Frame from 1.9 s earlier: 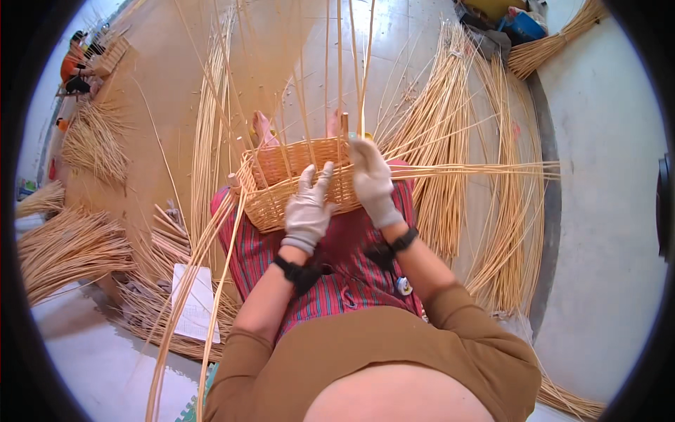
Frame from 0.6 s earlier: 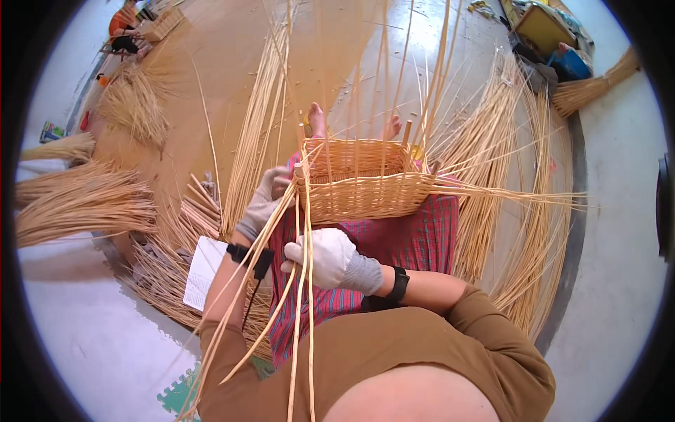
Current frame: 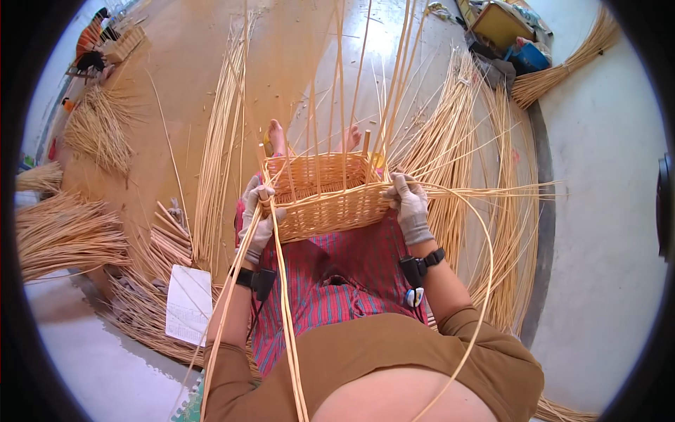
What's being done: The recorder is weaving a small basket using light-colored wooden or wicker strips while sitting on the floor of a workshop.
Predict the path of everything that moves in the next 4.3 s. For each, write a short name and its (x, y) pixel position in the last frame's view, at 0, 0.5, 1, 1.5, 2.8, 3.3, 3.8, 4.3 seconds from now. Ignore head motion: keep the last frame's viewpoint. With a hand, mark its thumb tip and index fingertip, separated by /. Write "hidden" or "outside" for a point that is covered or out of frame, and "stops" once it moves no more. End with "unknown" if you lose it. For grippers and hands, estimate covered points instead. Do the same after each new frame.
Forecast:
left hand: (284, 212)/(271, 193) (285, 209)/(272, 192) (284, 201)/(267, 184) (302, 203)/(299, 194) (291, 214)/(278, 203) (269, 238)/(261, 224) (292, 199)/(286, 189) (296, 186)/(284, 174)
right hand: (393, 179)/(387, 179) (354, 179)/(349, 170) (341, 207)/(338, 200) (310, 210)/(307, 195) (398, 171)/(399, 161) (283, 294)/(263, 298) (350, 180)/(352, 178) (378, 187)/(376, 179)

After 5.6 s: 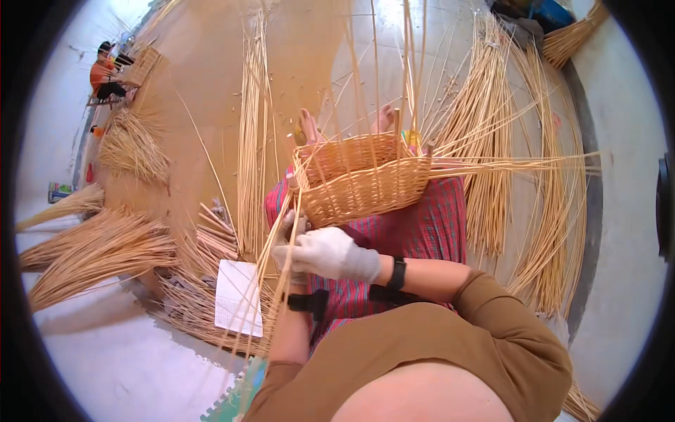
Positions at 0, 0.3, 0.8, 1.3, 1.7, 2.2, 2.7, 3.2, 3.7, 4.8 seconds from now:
left hand: (293, 215)/(293, 212) (308, 202)/(302, 180) (308, 186)/(296, 177) (341, 177)/(336, 175) (353, 164)/(348, 173) (352, 166)/(346, 166) (387, 179)/(405, 148) (371, 165)/(372, 158) (358, 206)/(361, 200) (324, 208)/(308, 190)
right hand: (304, 259)/(299, 249) (358, 229)/(358, 224) (324, 122)/(320, 98) (397, 171)/(393, 167) (403, 137)/(395, 108) (423, 138)/(430, 122) (470, 120)/(464, 114) (408, 162)/(420, 152) (425, 140)/(433, 133) (308, 144)/(326, 133)

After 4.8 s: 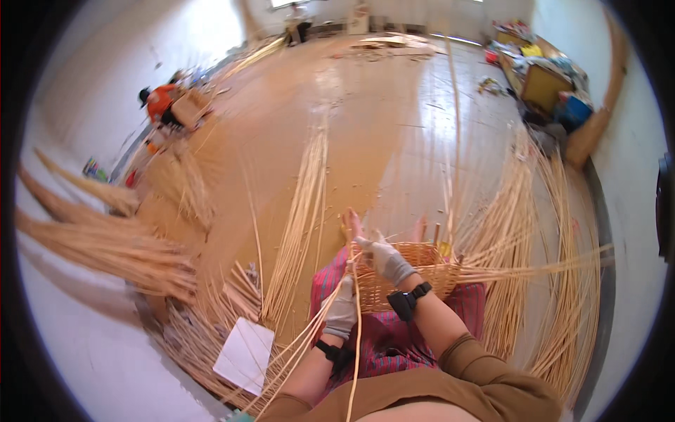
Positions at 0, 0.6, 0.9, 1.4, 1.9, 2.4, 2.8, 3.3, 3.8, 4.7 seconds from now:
left hand: (360, 296)/(349, 277) (353, 297)/(346, 282) (358, 298)/(347, 286) (373, 297)/(364, 277) (376, 270)/(374, 270) (367, 264)/(358, 253) (414, 259)/(407, 261) (354, 286)/(351, 285) (338, 287)/(332, 270) (351, 278)/(339, 267)
right hand: (358, 239)/(372, 233) (361, 239)/(357, 234) (386, 244)/(385, 225) (409, 255)/(398, 270) (411, 257)/(407, 252) (440, 268)/(440, 263) (441, 234)/(443, 211) (430, 274)/(442, 251) (334, 325)/(335, 318) (386, 280)/(386, 268)

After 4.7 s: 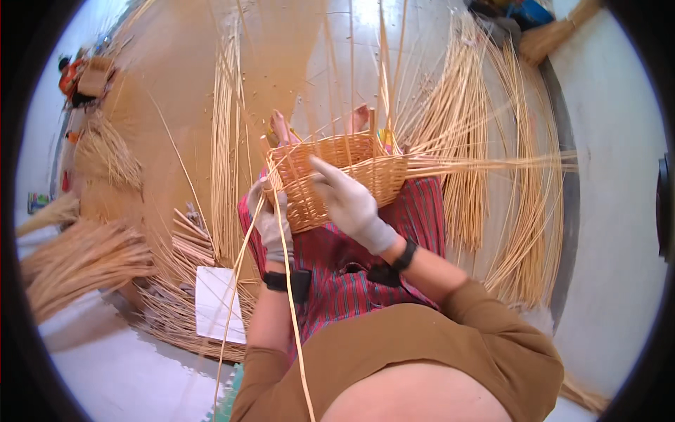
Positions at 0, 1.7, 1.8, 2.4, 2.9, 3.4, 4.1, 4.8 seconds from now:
left hand: (282, 196)/(266, 186) (287, 201)/(275, 184) (287, 202)/(276, 186) (313, 202)/(307, 169) (332, 170)/(323, 149) (354, 151)/(344, 153) (271, 212)/(269, 211) (268, 199)/(262, 174)
right hand: (321, 191)/(318, 176) (318, 233)/(312, 230) (331, 209)/(328, 207) (332, 131)/(332, 113) (394, 183)/(388, 172) (406, 149)/(409, 129) (276, 243)/(263, 233) (269, 246)/(261, 230)

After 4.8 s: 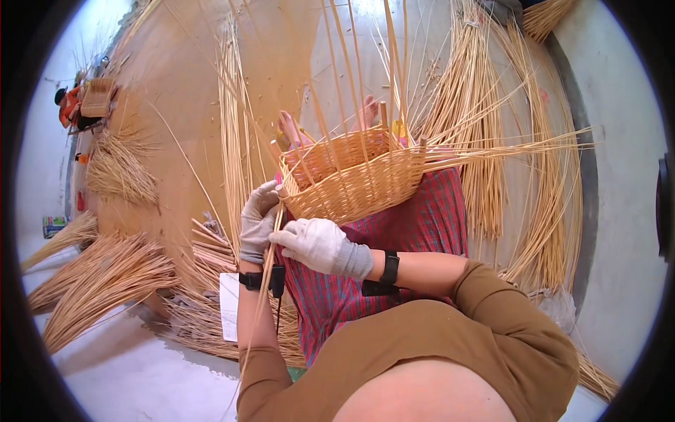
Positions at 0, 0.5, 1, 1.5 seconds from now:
left hand: (283, 207)/(274, 182) (279, 211)/(289, 183) (296, 195)/(289, 193) (288, 195)/(273, 187)
right hand: (287, 255)/(277, 241) (290, 254)/(280, 238) (304, 160)/(297, 138) (365, 166)/(368, 161)

